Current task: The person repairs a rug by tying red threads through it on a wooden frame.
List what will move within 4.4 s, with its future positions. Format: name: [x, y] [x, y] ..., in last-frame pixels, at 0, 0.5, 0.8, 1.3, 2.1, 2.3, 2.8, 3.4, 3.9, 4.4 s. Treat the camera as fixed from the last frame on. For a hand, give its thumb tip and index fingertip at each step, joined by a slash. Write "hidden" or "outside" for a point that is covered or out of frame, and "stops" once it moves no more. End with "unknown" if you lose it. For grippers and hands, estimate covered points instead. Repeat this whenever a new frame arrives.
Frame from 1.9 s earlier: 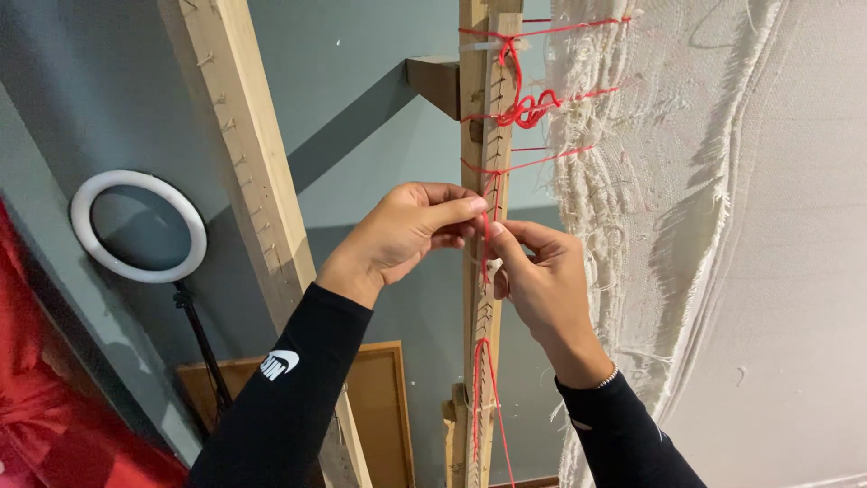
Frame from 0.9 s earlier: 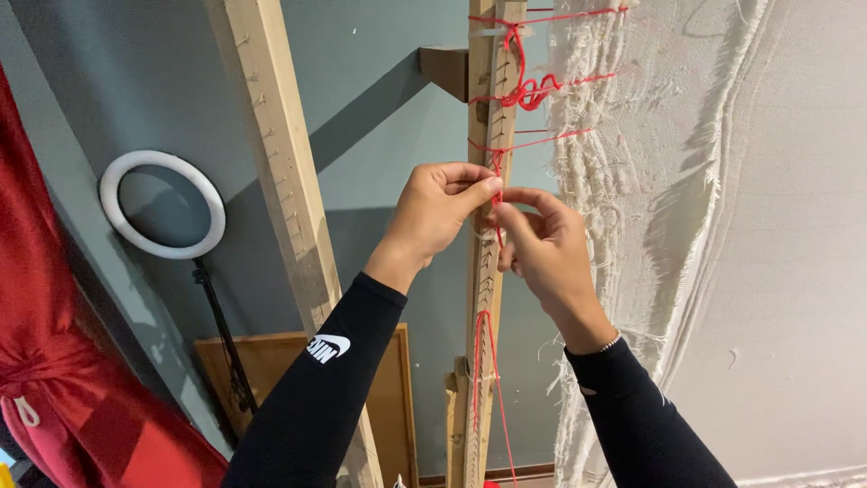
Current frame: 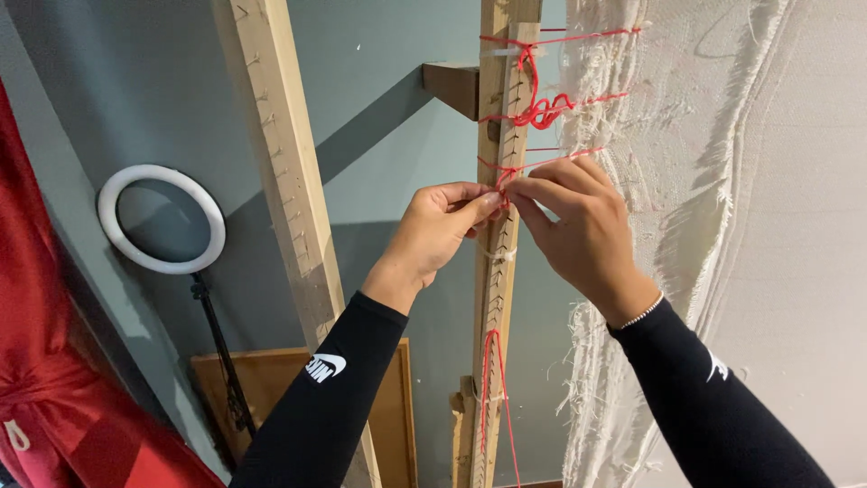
red thread: [505, 187] [503, 178] [505, 176] [508, 186] [507, 173] [510, 178] [510, 178] [524, 163] [526, 168] [520, 173]
left hand: [494, 197]/[504, 198] [496, 195]/[501, 189] [495, 191]/[502, 185] [495, 192]/[505, 193] [496, 187]/[503, 180] [496, 185]/[504, 183] [499, 187]/[505, 190] [491, 189]/[488, 194] [488, 180]/[484, 184] [482, 166]/[500, 184]
right hand: [514, 200]/[513, 184] [509, 192]/[511, 181] [509, 191]/[512, 181] [513, 203]/[512, 178] [515, 186]/[516, 179] [522, 193]/[519, 175] [523, 188]/[526, 177] [602, 137]/[597, 145] [611, 125]/[607, 132] [542, 190]/[564, 193]

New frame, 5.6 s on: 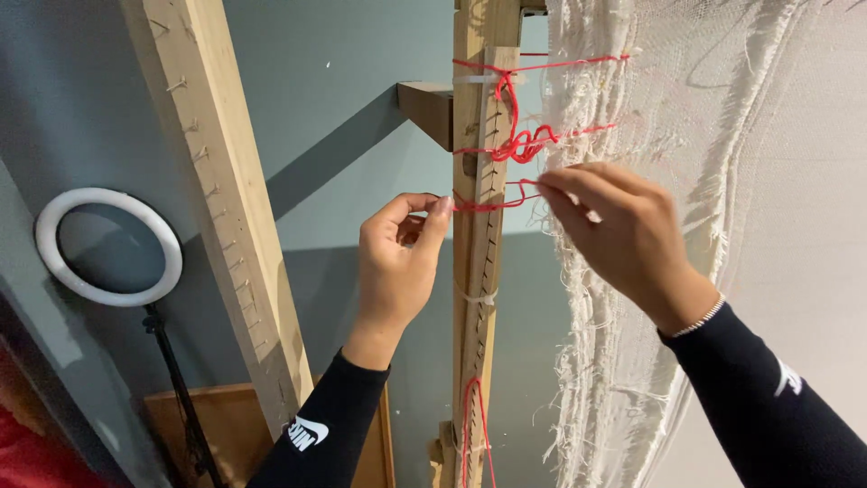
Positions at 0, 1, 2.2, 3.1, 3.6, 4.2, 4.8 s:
red thread: [499, 205] [508, 196] [552, 175] [473, 180] stops
white frayed rug cloth: [711, 237] [711, 237] [711, 237] [711, 237] outside [838, 312] [807, 337]
left hand: [447, 202]/[448, 212] [483, 231]/[474, 225] [574, 186]/[554, 190] [636, 330]/[567, 271] [610, 329]/[586, 323] [601, 328]/[579, 347] [605, 352]/[572, 321]
right hand: [545, 191]/[548, 181] [580, 199]/[581, 182] [581, 200]/[618, 126] outside [825, 316]/[824, 315] [766, 328]/[787, 325] [582, 425]/[625, 397]

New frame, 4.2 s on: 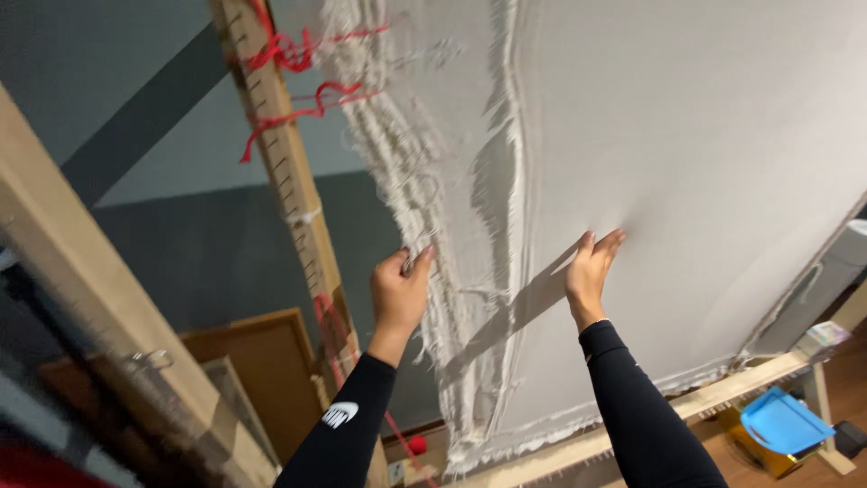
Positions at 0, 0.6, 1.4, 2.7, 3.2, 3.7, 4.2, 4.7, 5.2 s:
small metal scissors: [152, 363] [152, 363] [152, 363] [152, 363] [145, 352] [150, 374] [289, 331] [441, 299] [478, 303]
white frayed rug cloth: [569, 203] [574, 224] [573, 216] stops
left hand: [430, 248]/[417, 269] [424, 267]/[403, 246] [262, 334]/[258, 324] [276, 367]/[276, 363] [283, 387]/[283, 372] [248, 403]/[257, 413] [267, 377]/[260, 360] [363, 343]/[356, 329] [344, 333]/[329, 309]
right hand: [592, 234]/[618, 230] [436, 336]/[469, 308] [507, 312]/[527, 304] [303, 358]/[306, 358] [145, 339]/[153, 329] [147, 349]/[157, 353] [314, 307]/[310, 310] [414, 308]/[402, 322] [447, 310]/[436, 307]

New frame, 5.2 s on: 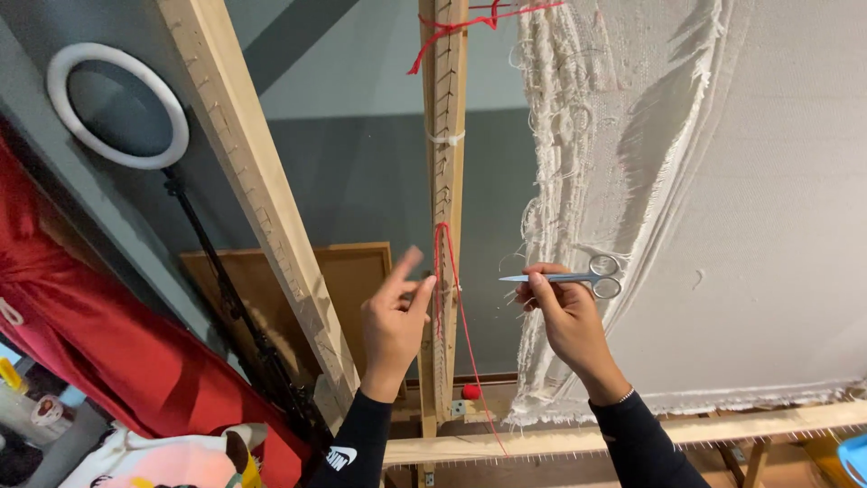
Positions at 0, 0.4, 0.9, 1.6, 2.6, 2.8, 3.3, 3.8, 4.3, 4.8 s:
small metal scissors: [572, 278] [655, 236] [719, 148] [672, 135] [695, 115] [672, 108] [684, 86] [677, 92] [686, 90] [669, 98]
white frayed rug cloth: [684, 203] [684, 203] [721, 145] [718, 155] [730, 131] [729, 153] [730, 171] [730, 155] [733, 154] [724, 158]
left hand: [431, 281]/[418, 256] [529, 237]/[519, 216] [582, 100]/[574, 112] [589, 104]/[585, 103] [578, 78]/[579, 81] [573, 77]/[571, 81] [574, 86]/[575, 78] [575, 86]/[576, 79] [575, 83]/[580, 78] [577, 90]/[577, 103]
right hand: [538, 278]/[524, 274] [612, 224]/[594, 216] [673, 127]/[666, 113] [629, 118]/[629, 106] [644, 95]/[636, 83] [626, 86]/[621, 75] [626, 75]/[620, 64] [616, 82]/[612, 66] [623, 78]/[616, 63] [617, 82]/[622, 66]

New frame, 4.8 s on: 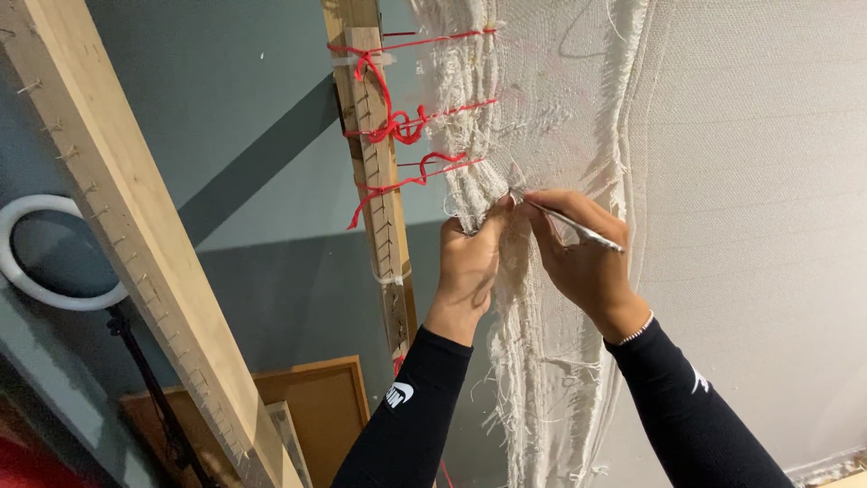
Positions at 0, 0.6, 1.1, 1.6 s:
small metal scissors: [576, 225] [589, 214] [548, 260] [589, 176]
white frayed rug cloth: [657, 237] [653, 261] [650, 233] [659, 230]
left hand: [501, 208]/[505, 217] [496, 202]/[492, 219] [497, 205]/[496, 199] [500, 203]/[496, 199]
right hand: [529, 208]/[531, 196] [537, 207]/[535, 195] [519, 222]/[514, 207] [537, 185]/[528, 181]

